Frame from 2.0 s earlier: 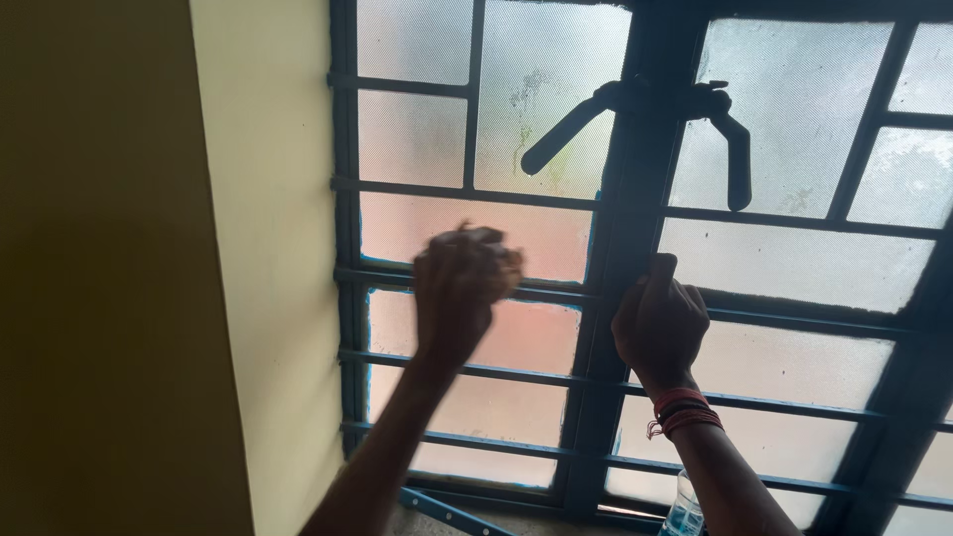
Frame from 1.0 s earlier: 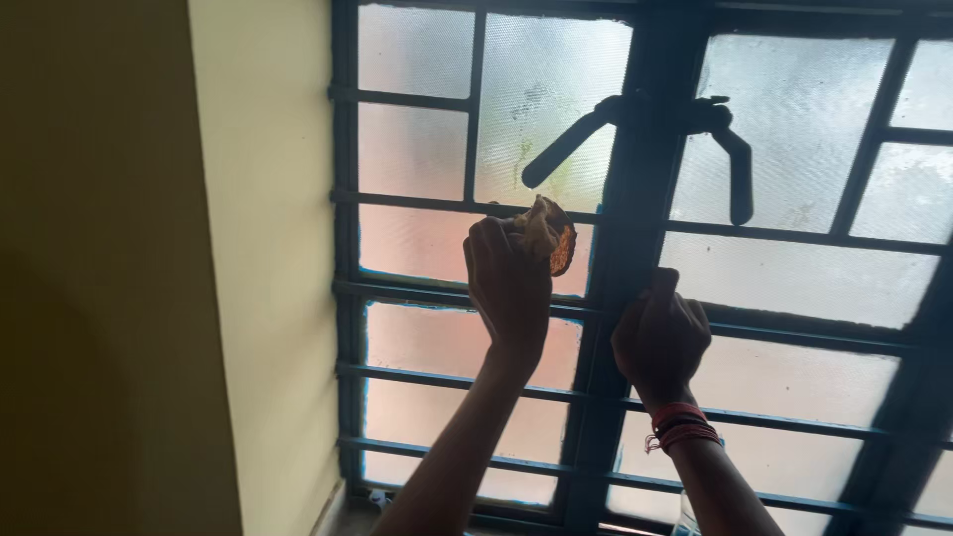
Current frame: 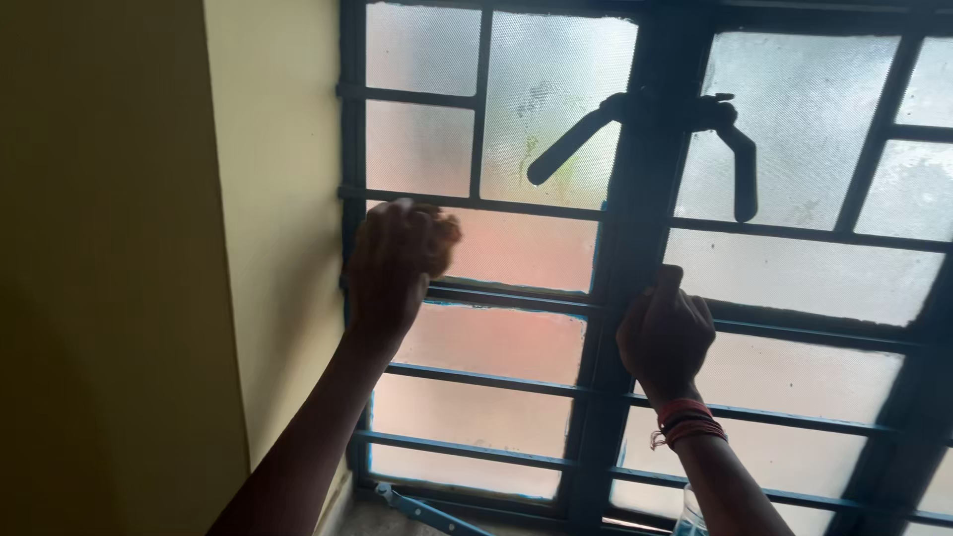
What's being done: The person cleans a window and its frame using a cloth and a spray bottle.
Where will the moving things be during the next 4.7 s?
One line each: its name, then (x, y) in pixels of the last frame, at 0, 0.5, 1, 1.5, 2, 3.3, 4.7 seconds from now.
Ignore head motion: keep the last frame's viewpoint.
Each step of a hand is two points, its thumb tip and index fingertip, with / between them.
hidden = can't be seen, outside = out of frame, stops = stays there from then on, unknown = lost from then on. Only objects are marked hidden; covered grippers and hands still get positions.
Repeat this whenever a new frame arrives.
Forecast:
crumpled orange-brown cloth: (429, 238) (393, 264) (489, 287) (582, 296) (397, 268) (510, 283) (447, 258)
left hand: (407, 249)/(418, 222) (386, 274)/(382, 250) (497, 297)/(501, 272) (572, 314)/(574, 272) (378, 288)/(383, 249) (503, 302)/(494, 267) (430, 265)/(417, 244)

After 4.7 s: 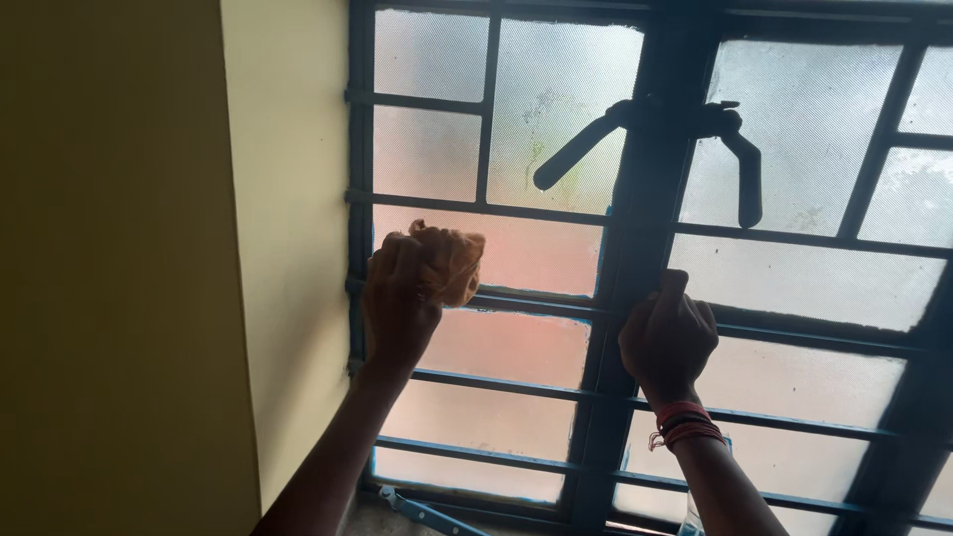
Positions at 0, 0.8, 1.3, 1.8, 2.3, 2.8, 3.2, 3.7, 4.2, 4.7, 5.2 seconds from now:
crumpled orange-brown cloth: (450, 264) (493, 251) (448, 227) (605, 290) (622, 263) (611, 285) (617, 310) (620, 281) (601, 311) (586, 295) (653, 286)
left hand: (433, 271)/(420, 250) (488, 251)/(471, 231) (457, 237)/(421, 208) (615, 297)/(603, 267) (621, 263)/(605, 239) (601, 283)/(602, 250) (625, 313)/(615, 267) (615, 290)/(602, 248) (623, 324)/(610, 275) (601, 290)/(590, 277) (602, 306)/(589, 251)
right hand: (658, 290)/(658, 288) (658, 292)/(661, 288) (658, 290)/(660, 288) (629, 290)/(650, 291) (650, 290)/(662, 283) (632, 291)/(647, 301) (622, 292)/(650, 292) (631, 291)/(648, 294) (626, 292)/(651, 290) (649, 302)/(665, 287) (665, 271)/(668, 259)

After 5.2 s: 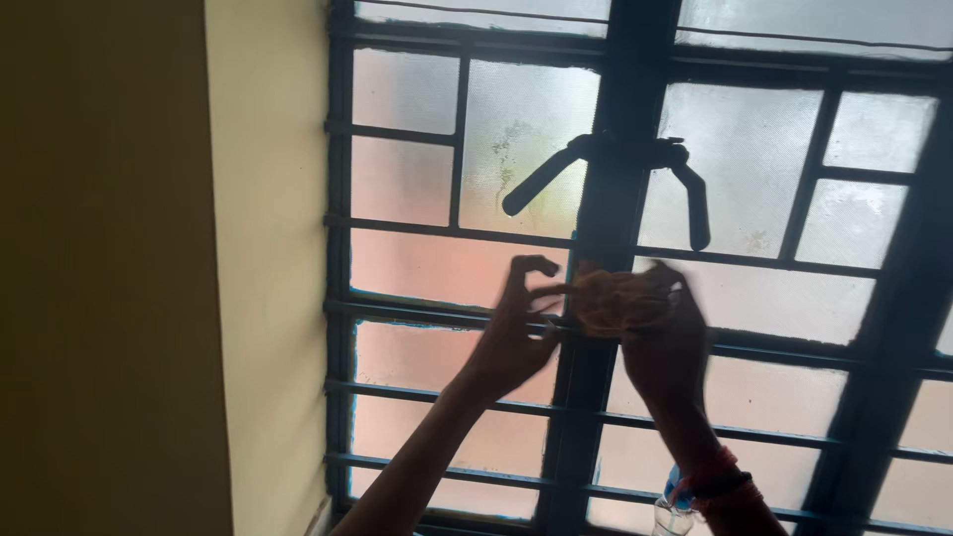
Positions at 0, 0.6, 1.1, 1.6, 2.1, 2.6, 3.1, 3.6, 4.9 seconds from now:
crumpled orange-brown cloth: (614, 302) (570, 299) (590, 291) (645, 276) (634, 309) (636, 288) (637, 311) (631, 315) (635, 306)
left hand: (568, 322)/(556, 271) (510, 325)/(512, 320) (507, 325)/(510, 320) (500, 329)/(509, 318) (501, 330)/(506, 320) (496, 329)/(508, 318) (500, 326)/(509, 317) (488, 320)/(502, 328) (501, 315)/(517, 322)
right hand: (624, 289)/(627, 278) (563, 318)/(558, 289) (594, 301)/(586, 286) (645, 265)/(639, 284) (636, 312)/(632, 305) (626, 290)/(633, 274) (628, 320)/(642, 298) (622, 317)/(637, 296) (623, 311)/(648, 300)

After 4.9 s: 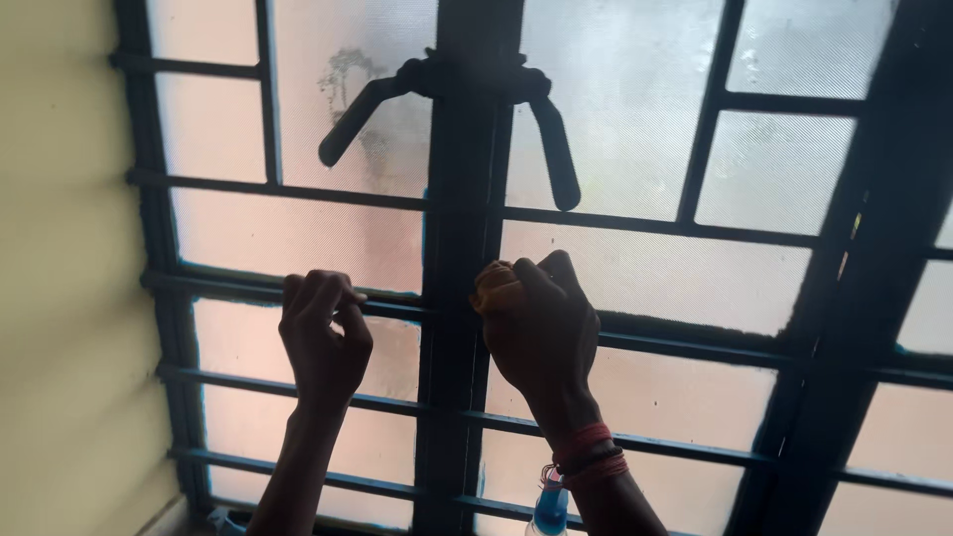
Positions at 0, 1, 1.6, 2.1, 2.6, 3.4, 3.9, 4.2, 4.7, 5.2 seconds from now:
crumpled orange-brown cloth: (497, 289) (494, 301) (560, 306) (563, 302) (563, 302) (563, 302) (563, 304) (611, 318) (487, 290) (711, 299)
left hand: (338, 300)/(354, 308) (444, 297)/(436, 300) (428, 308)/(428, 318) (425, 309)/(428, 321) (421, 306)/(427, 318) (418, 301)/(427, 317) (418, 305)/(427, 317) (418, 308)/(425, 320) (421, 302)/(423, 317) (419, 309)/(423, 319)
right hand: (482, 295)/(512, 282) (491, 311)/(505, 283) (541, 303)/(570, 278) (549, 299)/(575, 275) (540, 299)/(567, 293) (541, 308)/(571, 295) (542, 302)/(569, 295) (599, 311)/(607, 296) (492, 311)/(496, 271) (672, 302)/(694, 297)

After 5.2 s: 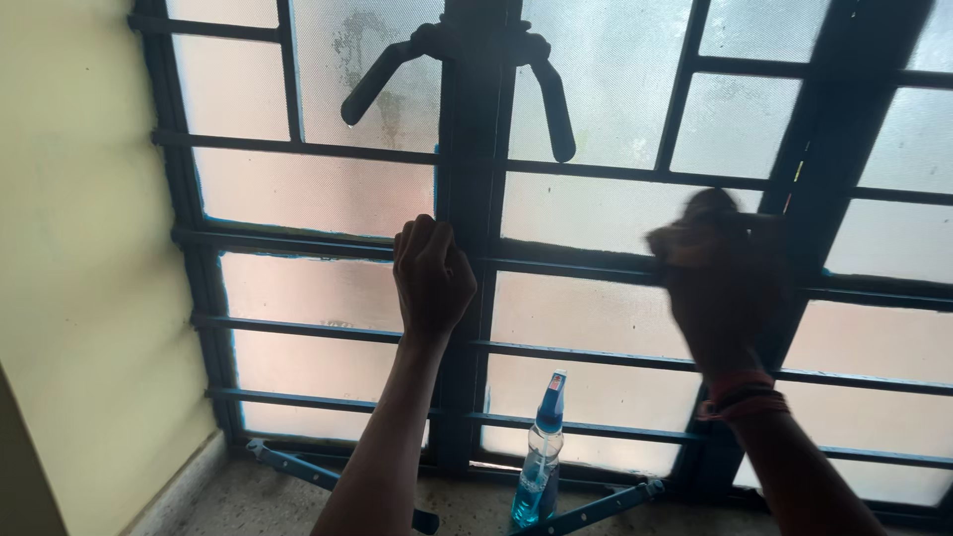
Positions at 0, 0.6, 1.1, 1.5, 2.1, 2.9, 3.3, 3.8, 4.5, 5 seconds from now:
crumpled orange-brown cloth: (691, 229) (504, 212) (647, 228) (704, 239) (522, 239) (670, 249) (494, 240) (638, 246) (651, 251) (631, 249)
right hand: (659, 234)/(677, 229) (493, 229)/(498, 206) (618, 227)/(645, 220) (686, 239)/(705, 231) (525, 257)/(524, 226) (664, 239)/(673, 250) (487, 259)/(503, 222) (624, 241)/(630, 247) (629, 254)/(631, 254) (616, 247)/(636, 257)

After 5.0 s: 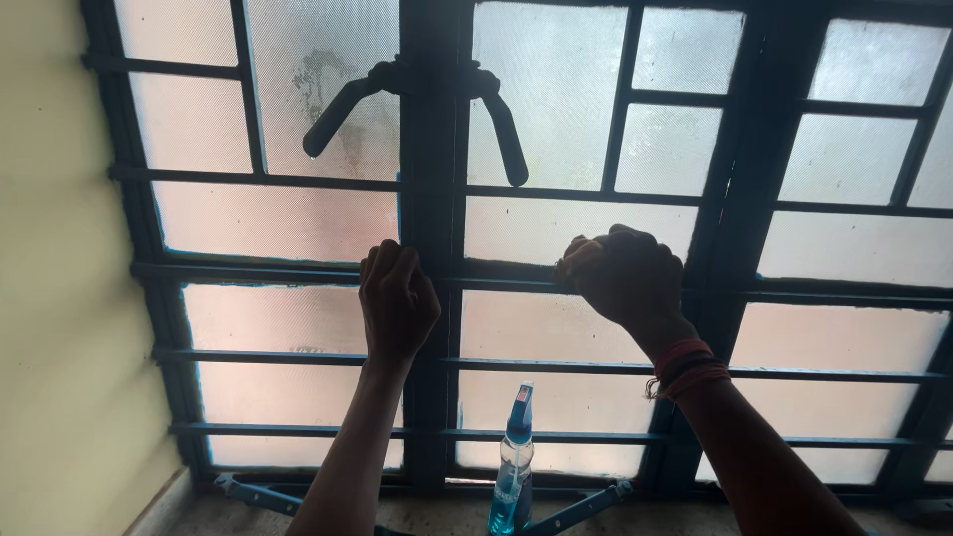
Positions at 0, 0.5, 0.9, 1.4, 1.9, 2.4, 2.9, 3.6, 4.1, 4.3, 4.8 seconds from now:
crumpled orange-brown cloth: (582, 261) (579, 256) (577, 257) (585, 267) (670, 252) (624, 260) (678, 262) (574, 253) (569, 268) stops
left hand: (408, 271)/(413, 282) (407, 271)/(412, 283) (404, 273)/(415, 287) (399, 264)/(411, 280) (527, 270)/(537, 263) (547, 268)/(555, 283) (542, 274)/(556, 276) (594, 306)/(582, 246) (587, 274)/(577, 262) (589, 280)/(574, 260) (583, 283)/(573, 263)
right hand: (569, 259)/(587, 268) (563, 252)/(567, 259) (564, 255)/(572, 264) (573, 261)/(587, 270) (676, 245)/(675, 249) (618, 261)/(612, 265) (689, 263)/(697, 257) (577, 264)/(566, 263) (645, 255)/(648, 270) (650, 276)/(653, 287) (644, 277)/(652, 287)

